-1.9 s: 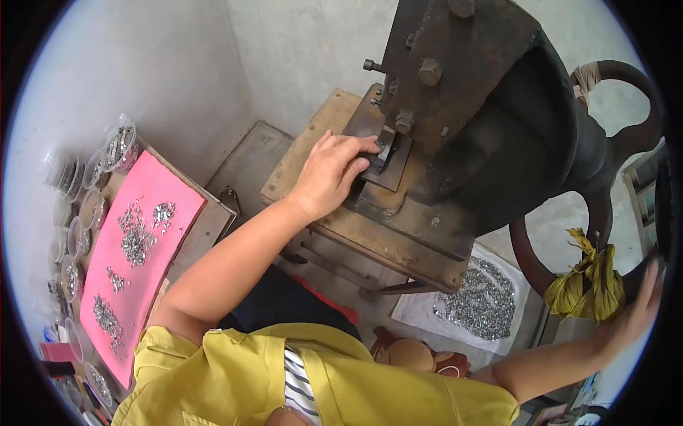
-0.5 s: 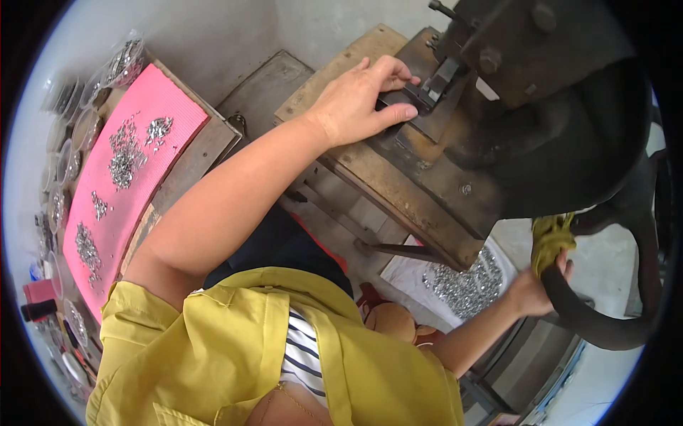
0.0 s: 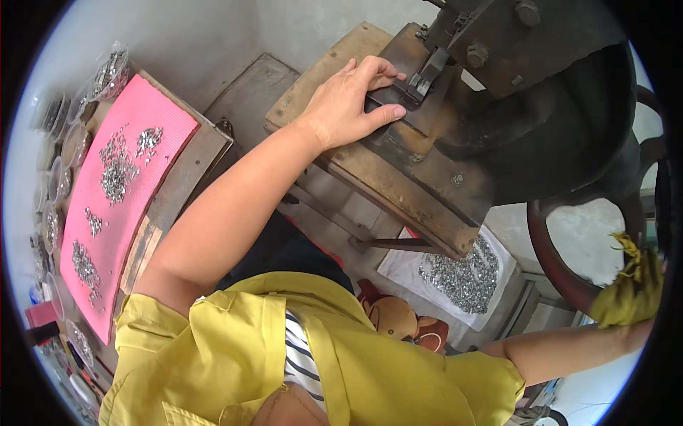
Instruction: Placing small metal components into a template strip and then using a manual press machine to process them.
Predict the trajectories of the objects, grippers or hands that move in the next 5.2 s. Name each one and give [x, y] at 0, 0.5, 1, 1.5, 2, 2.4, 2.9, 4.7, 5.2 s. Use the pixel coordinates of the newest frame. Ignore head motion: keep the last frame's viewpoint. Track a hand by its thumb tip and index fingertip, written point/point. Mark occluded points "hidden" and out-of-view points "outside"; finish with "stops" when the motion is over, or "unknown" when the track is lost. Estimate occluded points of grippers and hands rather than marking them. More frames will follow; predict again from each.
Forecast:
long dark metal template jig: [416, 87] [419, 86] [407, 91] [247, 206] [185, 208] [167, 202] [157, 217] [132, 259] [128, 249]
silver metal link strip: hidden hidden hidden hidden hidden hidden [151, 213] [145, 224] [159, 225]
left hand: [402, 114]/[385, 75] [407, 116]/[390, 58] [398, 108]/[379, 52] [221, 236]/[231, 176] [170, 269]/[137, 242] [138, 239]/[94, 206] [165, 246]/[138, 217] [140, 254]/[125, 235] [141, 254]/[121, 242]

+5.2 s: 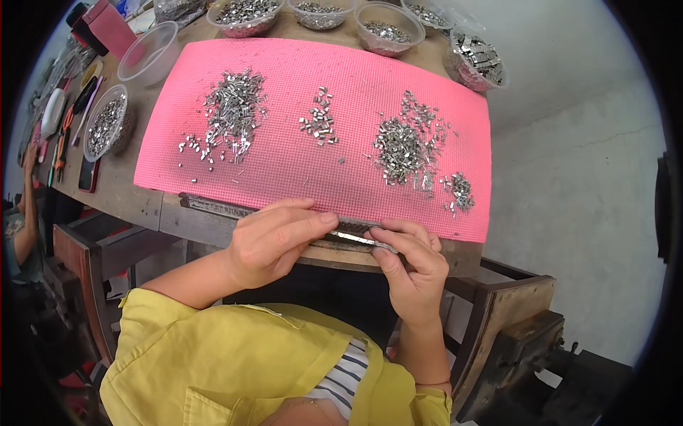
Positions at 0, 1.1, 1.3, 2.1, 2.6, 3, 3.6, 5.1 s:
silver metal link strip: [361, 240] [488, 68] [485, 69] hidden hidden hidden hidden hidden
left hand: [312, 232]/[330, 217] [307, 257]/[327, 245] [302, 254]/[324, 242] [303, 237]/[316, 214] [371, 97]/[400, 95] [332, 99]/[351, 93] [363, 103]/[365, 95] [352, 246]/[364, 231]
right hand: [373, 253]/[374, 233] [500, 68]/[497, 74] [485, 124]/[484, 120] [449, 137]/[449, 134] [445, 134]/[447, 131] [452, 136]/[454, 134] [457, 140]/[456, 138] [383, 249]/[384, 236]

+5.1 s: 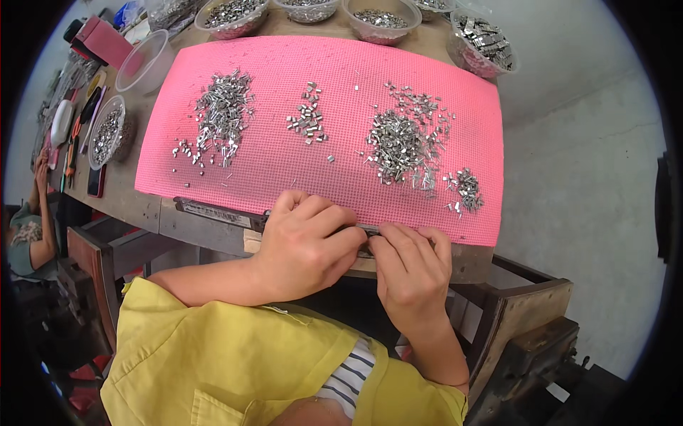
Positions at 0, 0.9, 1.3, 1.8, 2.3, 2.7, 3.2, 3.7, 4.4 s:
long dark metal template jig: [304, 227] [305, 234] [305, 234] [305, 234] [309, 229] [306, 226] [287, 222] [286, 216] [282, 224]
left hand: [349, 247]/[360, 232] [379, 92]/[382, 84] [387, 88]/[389, 77] [317, 229]/[322, 221] [336, 242]/[340, 232] [337, 243]/[343, 232] [353, 251]/[357, 237] [342, 246]/[343, 231] [208, 156]/[212, 148]
right hand: [380, 251]/[381, 237] [421, 89]/[421, 87] [415, 91]/[416, 89] [395, 240]/[397, 230] [371, 247]/[368, 235] [366, 248]/[365, 235] [386, 242]/[384, 233] [392, 241]/[391, 232] [244, 165]/[239, 157]

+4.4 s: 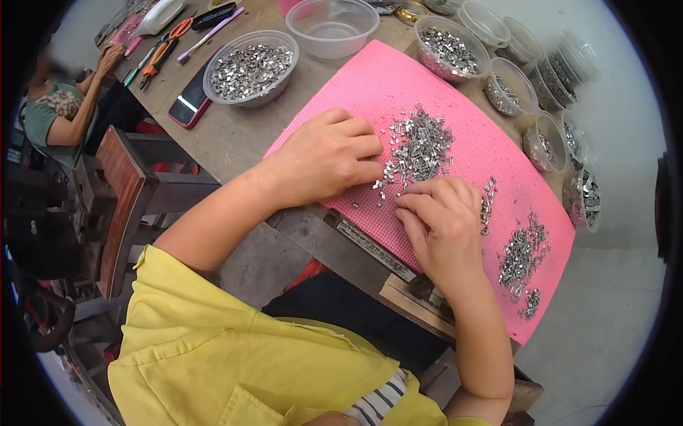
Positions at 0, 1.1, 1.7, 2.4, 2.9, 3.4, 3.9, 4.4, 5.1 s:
long dark metal template jig: [414, 279] [414, 279] [414, 279] [423, 286] [407, 278] [406, 277] [412, 282] [424, 291] [408, 280]
left hand: [359, 176]/[369, 171] [358, 194]/[365, 186] [359, 188]/[367, 179] [419, 291]/[432, 288] [424, 304]/[431, 294] [419, 297]/[430, 291] [418, 295]/[437, 289] [414, 289]/[437, 286] [424, 299]/[448, 292]
right hand: [404, 212]/[406, 204] [394, 203]/[394, 201] [441, 228]/[442, 223] [445, 312]/[454, 306] [440, 303]/[450, 297] [443, 307]/[448, 299] [451, 310]/[460, 302] [454, 318]/[465, 316] [461, 316]/[471, 310]

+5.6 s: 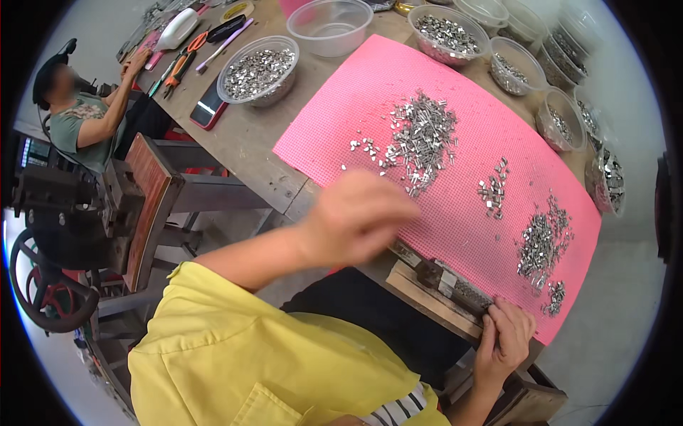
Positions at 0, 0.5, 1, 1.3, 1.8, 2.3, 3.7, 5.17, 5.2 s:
long dark metal template jig: [440, 277] [431, 270] [427, 269] [427, 270] [419, 266] [419, 266] [431, 276] [437, 280] [437, 280]
left hand: [394, 218]/[411, 210] [346, 147]/[354, 135] [347, 149]/[347, 140] [340, 164]/[340, 154] [341, 170]/[341, 160] [340, 171]/[343, 161] [441, 292]/[458, 290] [424, 285]/[448, 266] [418, 284]/[443, 265]
right hand: [486, 318]/[493, 309] [463, 292]/[468, 276] [444, 281]/[450, 261] [443, 279]/[449, 260] [438, 251]/[440, 235] [414, 198]/[413, 194] [459, 301]/[470, 296] [464, 314]/[485, 298] [465, 317]/[491, 297]

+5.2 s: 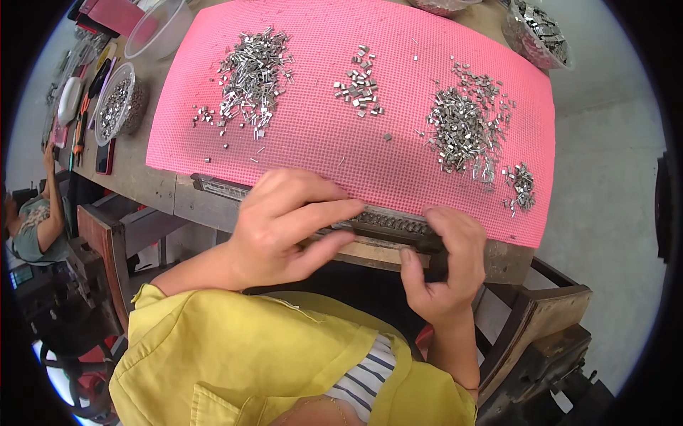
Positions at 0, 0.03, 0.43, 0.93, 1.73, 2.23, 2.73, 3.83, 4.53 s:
long dark metal template jig: [347, 218] [347, 218] [341, 227] [340, 226] [327, 216] stops
left hand: [338, 229]/[350, 198] [330, 231]/[341, 199] [304, 239]/[302, 212] [302, 235]/[303, 211] [321, 162]/[334, 123] [352, 157]/[367, 122] [315, 178]/[320, 158] [330, 131]/[339, 117] [331, 139]/[335, 126]
right hand: [408, 247]/[422, 221] [412, 250]/[431, 217] [430, 258]/[443, 238] [427, 257]/[442, 235] [421, 213]/[422, 165] [399, 127]/[380, 82] [409, 200]/[381, 157] [386, 162]/[383, 149] [367, 162]/[366, 152]

